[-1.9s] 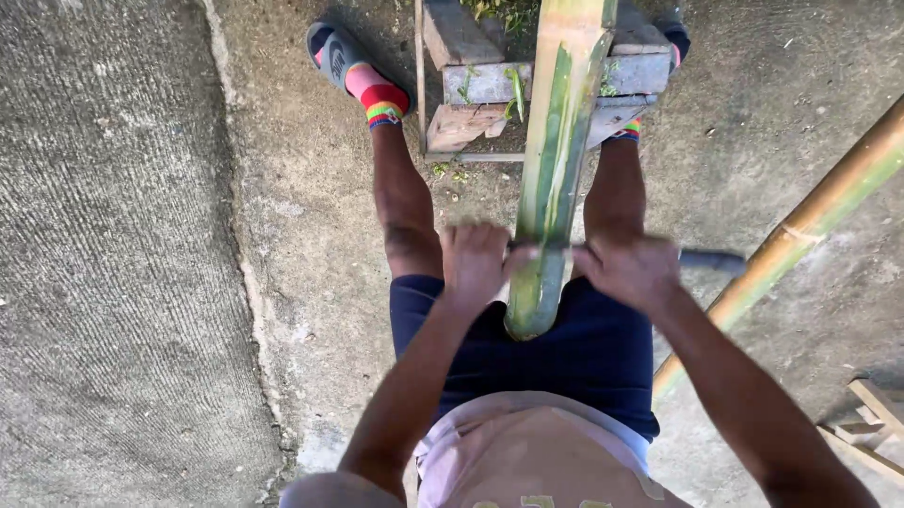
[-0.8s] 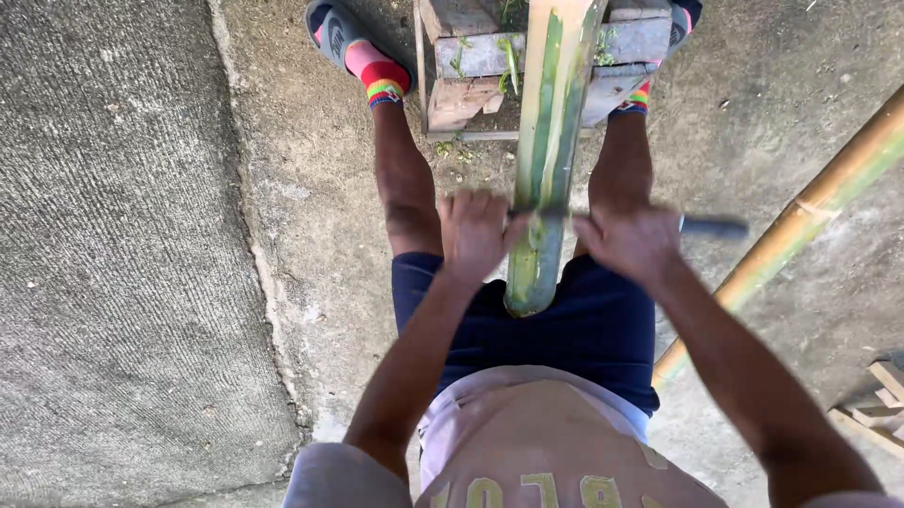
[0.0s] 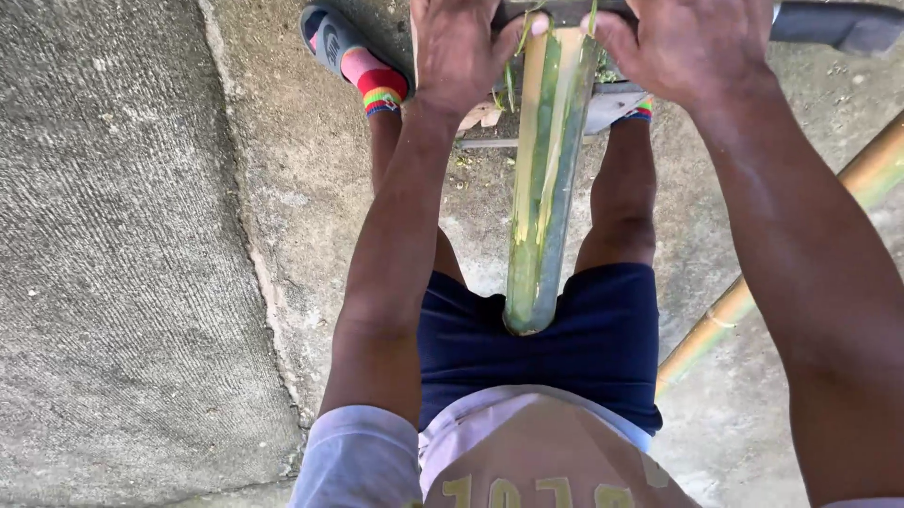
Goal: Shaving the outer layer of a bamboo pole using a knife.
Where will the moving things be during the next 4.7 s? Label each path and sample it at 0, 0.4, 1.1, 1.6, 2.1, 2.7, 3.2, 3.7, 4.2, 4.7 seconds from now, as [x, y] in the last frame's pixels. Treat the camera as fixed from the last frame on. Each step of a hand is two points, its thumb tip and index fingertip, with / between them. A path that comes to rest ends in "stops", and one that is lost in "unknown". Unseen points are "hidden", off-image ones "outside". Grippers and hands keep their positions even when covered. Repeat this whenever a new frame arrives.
long knife with black handle: [675, 17] [631, 166] [672, 51] [672, 67] [648, 117] [635, 170] [661, 113] [657, 94] [632, 228] [673, 54]
left hand: [524, 25]/outside [534, 166]/[512, 153] [556, 37]/[518, 20] [550, 60]/[527, 39] [535, 123]/[517, 99] [555, 168]/[520, 147] [548, 100]/[517, 86] [547, 100]/[516, 95] [544, 222]/[514, 212] [584, 47]/[545, 24]
right hand: [604, 36]/[640, 21] [586, 166]/[632, 178] [618, 50]/[667, 63] [608, 72]/[666, 89] [601, 121]/[648, 129] [597, 173]/[647, 183] [590, 117]/[643, 117] [589, 110]/[644, 120] [581, 227]/[628, 234] [624, 60]/[681, 72]

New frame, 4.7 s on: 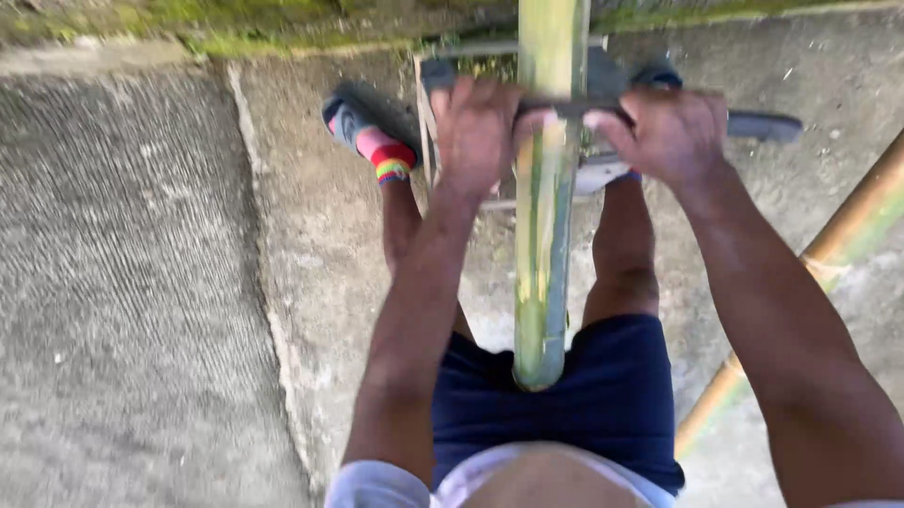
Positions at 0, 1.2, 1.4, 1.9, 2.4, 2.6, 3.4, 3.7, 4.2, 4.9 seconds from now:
long knife with black handle: [629, 114] [639, 94] [628, 136] [616, 266] [622, 147] [617, 160] [624, 206] [624, 71] [626, 123] [617, 188]
left hand: [552, 113]/[518, 96] [568, 98]/[522, 84] [565, 142]/[523, 134] [553, 278]/[522, 276] [550, 151]/[508, 137] [547, 165]/[510, 148] [545, 203]/[513, 183] [537, 72]/[498, 58] [539, 125]/[504, 108] [529, 185]/[503, 166]
right hand: [588, 120]/[640, 127] [589, 105]/[633, 109] [588, 143]/[627, 144] [590, 274]/[621, 277] [577, 150]/[625, 153] [578, 157]/[620, 156] [580, 207]/[633, 220] [578, 82]/[635, 91] [585, 129]/[642, 140] [565, 191]/[617, 197]

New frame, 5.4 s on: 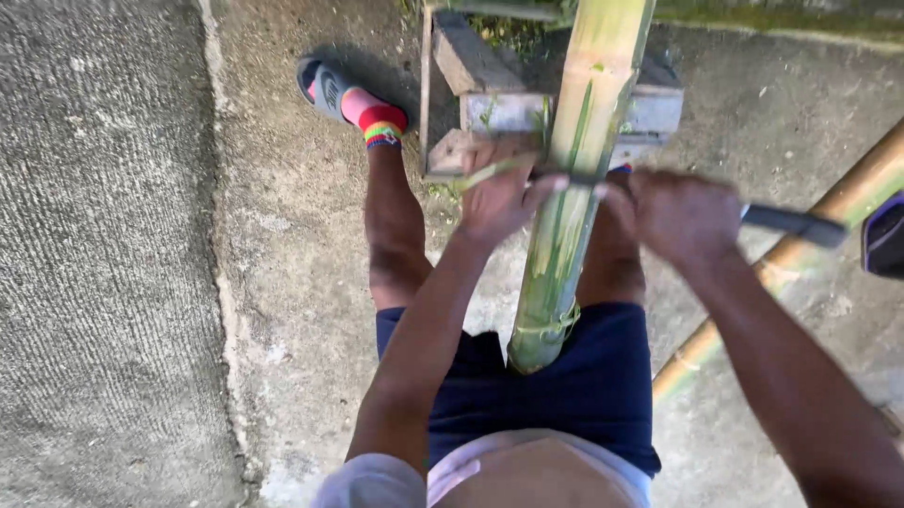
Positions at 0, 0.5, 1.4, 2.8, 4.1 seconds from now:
long knife with black handle: [657, 195] [694, 109] [697, 103] [675, 105] [664, 140]
left hand: [566, 186]/[536, 170] [587, 103]/[549, 79] [591, 94]/[547, 79] [595, 98]/[549, 80] [593, 134]/[548, 120]
right hand: [602, 195]/[650, 209] [635, 116]/[688, 123] [630, 108]/[680, 121] [623, 107]/[662, 115] [621, 147]/[651, 147]

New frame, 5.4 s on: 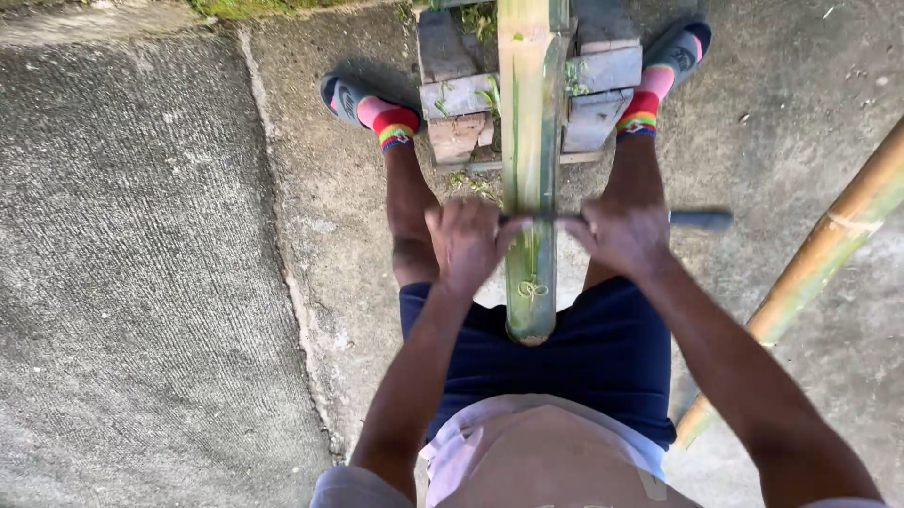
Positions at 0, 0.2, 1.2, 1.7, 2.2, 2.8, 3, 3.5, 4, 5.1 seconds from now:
long knife with black handle: [590, 220] [585, 275] [590, 79] [575, 310] [585, 44] [574, 140] [574, 110] [586, 166] [583, 192] [583, 248]
left hand: [528, 222]/[492, 224] [531, 275]/[499, 272] [539, 75]/[496, 58] [533, 306]/[504, 301] unknown
right hand: [557, 226]/[596, 230] [557, 282]/[595, 282] [566, 87]/[611, 94] [560, 308]/[591, 307] [559, 65]/[605, 69] [556, 144]/[606, 152] [553, 127]/[602, 133] [561, 171]/[606, 175] [557, 200]/[605, 205] [561, 252]/[600, 257]

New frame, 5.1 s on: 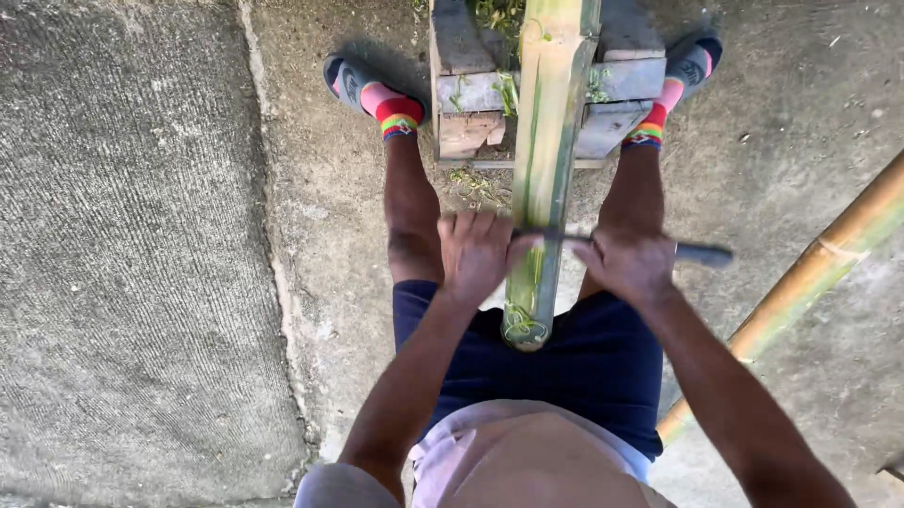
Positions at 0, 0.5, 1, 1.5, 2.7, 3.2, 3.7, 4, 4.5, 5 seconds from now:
long knife with black handle: [593, 243] [633, 97] [635, 23] [617, 41] [608, 170] [631, 52] [625, 30] [631, 45] [610, 176] [625, 0]
left hand: [541, 241]/[506, 232] [521, 78]/[501, 72] outside outside [495, 107]/[497, 133] outside/[517, 17] outside/[514, 5] outside/[518, 15] [506, 118]/[500, 152] outside
right hand: [568, 246]/[606, 254] [590, 110]/[644, 121] [589, 34]/[647, 33] [584, 59]/[640, 61] [563, 177]/[611, 186] [593, 73]/[645, 81] [582, 44]/[641, 46] [590, 62]/[648, 70] [561, 178]/[610, 184] [599, 33]/[664, 33]

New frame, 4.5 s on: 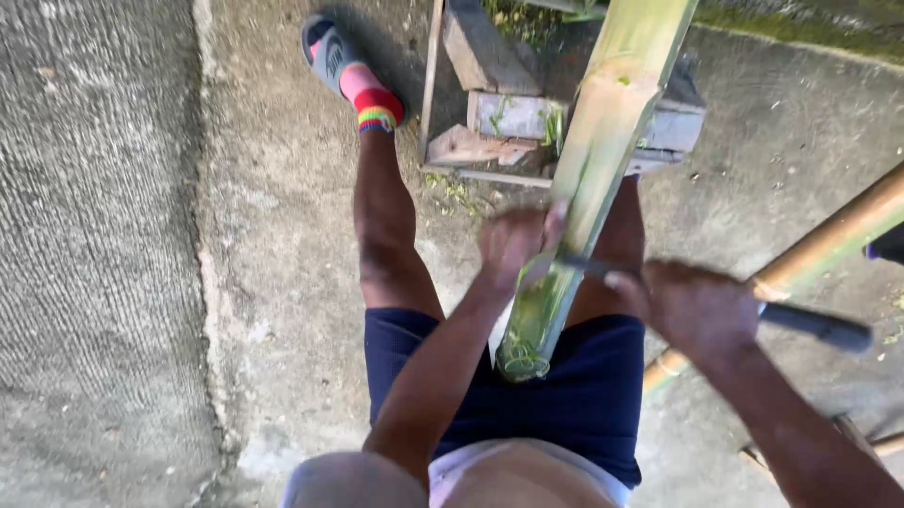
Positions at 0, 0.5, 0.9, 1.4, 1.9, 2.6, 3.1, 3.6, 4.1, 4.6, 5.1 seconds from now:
long knife with black handle: [675, 291] [732, 128] [720, 146] [688, 285] [719, 185] [656, 310] [697, 188] [688, 154] [694, 216] [648, 324] [701, 212]
left hand: [563, 204]/[546, 235] [626, 39]/[599, 78] [615, 48]/[595, 81] [555, 192]/[539, 224] [609, 90]/[583, 119] [544, 225]/[529, 255] [580, 105]/[558, 128] [579, 104]/[563, 118] [588, 107]/[569, 132] [535, 245]/[523, 267] [575, 123]/[562, 156]
right hand: [616, 278]/[665, 291] [696, 152]/[762, 169] [686, 161]/[747, 168] [617, 272]/[671, 290] [669, 197]/[723, 217] [600, 298]/[649, 311] [650, 198]/[710, 213] [658, 174]/[718, 177] [650, 211]/[711, 225] [593, 314]/[642, 324] [645, 213]/[700, 217]

